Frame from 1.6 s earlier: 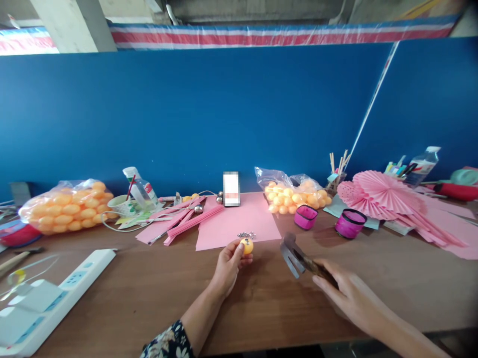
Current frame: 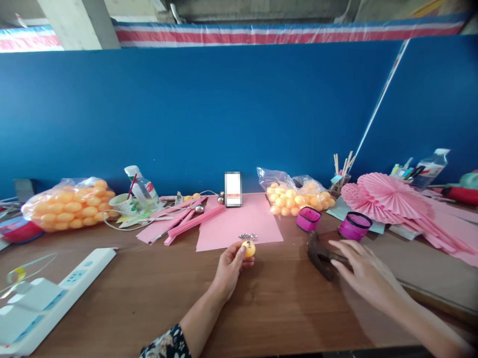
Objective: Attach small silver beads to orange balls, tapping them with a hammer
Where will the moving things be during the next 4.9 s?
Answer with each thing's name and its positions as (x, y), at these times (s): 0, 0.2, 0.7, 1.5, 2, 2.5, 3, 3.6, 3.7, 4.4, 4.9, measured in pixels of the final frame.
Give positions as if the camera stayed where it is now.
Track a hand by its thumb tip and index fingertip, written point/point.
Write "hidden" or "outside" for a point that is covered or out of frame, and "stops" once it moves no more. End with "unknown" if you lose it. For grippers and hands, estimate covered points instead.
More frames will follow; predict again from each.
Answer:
claw hammer with wooden handle: (330, 258) (361, 269) stops
orange ball with silver beads: (249, 249) (248, 249) (248, 248) (247, 247) (244, 246) (244, 244) (243, 244) (244, 243) (244, 243) (245, 243) (244, 232)
left hand: (245, 247)/(248, 243) (244, 247)/(247, 243) (243, 246)/(246, 243) (243, 244)/(246, 242) (238, 242)/(244, 243) (240, 244)/(242, 237) (240, 244)/(241, 237) (242, 242)/(243, 235) (242, 242)/(242, 235) (244, 243)/(245, 236) (244, 231)/(242, 224)
right hand: (335, 259)/(329, 244) (290, 261)/(282, 246) (266, 229)/(260, 225) (265, 231)/(258, 230) (261, 235)/(254, 236) (264, 234)/(261, 237) (262, 232)/(259, 233) (255, 236)/(255, 236) (256, 236)/(256, 236) (256, 234)/(253, 235) (258, 230)/(257, 231)

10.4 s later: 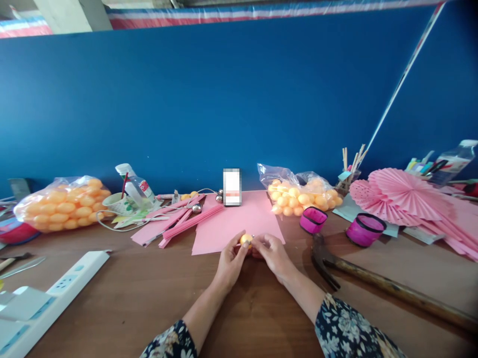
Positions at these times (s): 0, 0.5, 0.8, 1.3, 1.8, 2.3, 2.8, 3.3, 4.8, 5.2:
right hand: (252, 240)/(254, 245) (251, 243)/(253, 244) (250, 244)/(249, 239) (261, 236)/(258, 232) (259, 239)/(254, 238) (257, 241)/(254, 243) (258, 240)/(255, 243) (254, 238)/(252, 241) (253, 241)/(248, 245) (253, 241)/(247, 245)

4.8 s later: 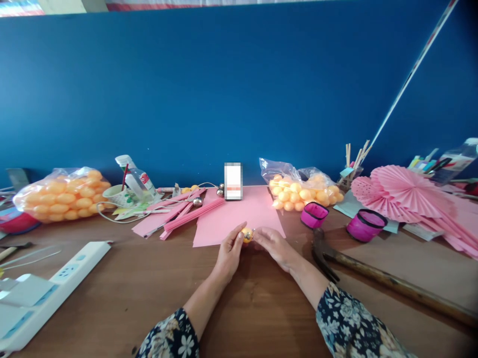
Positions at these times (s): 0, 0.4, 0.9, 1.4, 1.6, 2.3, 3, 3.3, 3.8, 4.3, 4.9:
right hand: (255, 234)/(250, 238) (255, 234)/(249, 238) (254, 235)/(250, 240) (253, 234)/(249, 240) (253, 235)/(251, 241) (255, 232)/(254, 237) (260, 234)/(258, 234) (260, 235)/(258, 239) (262, 233)/(260, 237) (260, 234)/(258, 237) (266, 234)/(263, 236)

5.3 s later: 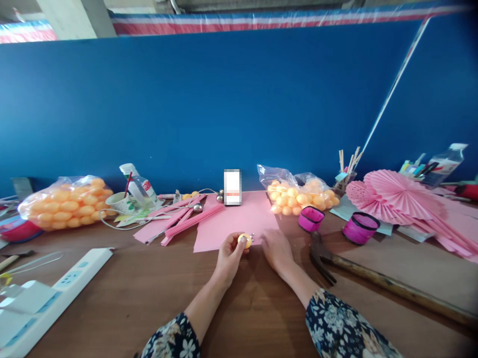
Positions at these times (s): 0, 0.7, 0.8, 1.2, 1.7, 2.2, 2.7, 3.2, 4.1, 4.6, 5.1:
orange ball with silver beads: (245, 241) (245, 242) (245, 242) (246, 245) (249, 247) (248, 248) (249, 250) (250, 237) stops
left hand: (244, 238)/(246, 235) (245, 238)/(246, 236) (246, 238)/(247, 236) (249, 243)/(249, 240) (253, 246)/(251, 243) (253, 246)/(250, 243) (257, 251)/(252, 246) (254, 234)/(252, 233) (258, 239)/(254, 231) stops

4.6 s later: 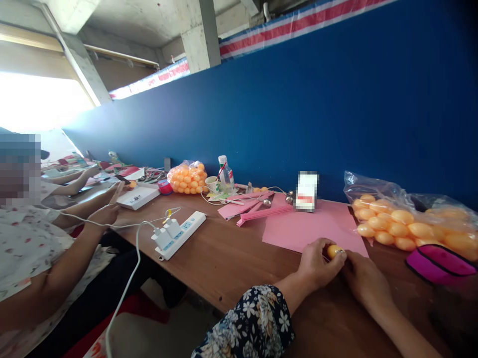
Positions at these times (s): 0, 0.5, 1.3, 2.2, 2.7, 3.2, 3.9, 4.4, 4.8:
orange ball with silver beads: (335, 253) (331, 251) (336, 253) (332, 241) (332, 240) (337, 242) stops
left hand: (344, 255)/(337, 246) (341, 254)/(333, 245) (346, 258)/(338, 248) (335, 239)/(330, 231) (329, 236)/(328, 229) (332, 239)/(332, 234) (337, 241)/(335, 233) stops
right hand: (341, 259)/(338, 258) (338, 261)/(337, 260) (340, 263)/(336, 257) (345, 251)/(341, 254) (350, 252)/(342, 250) (354, 246)/(350, 248) (354, 246)/(348, 251) stops

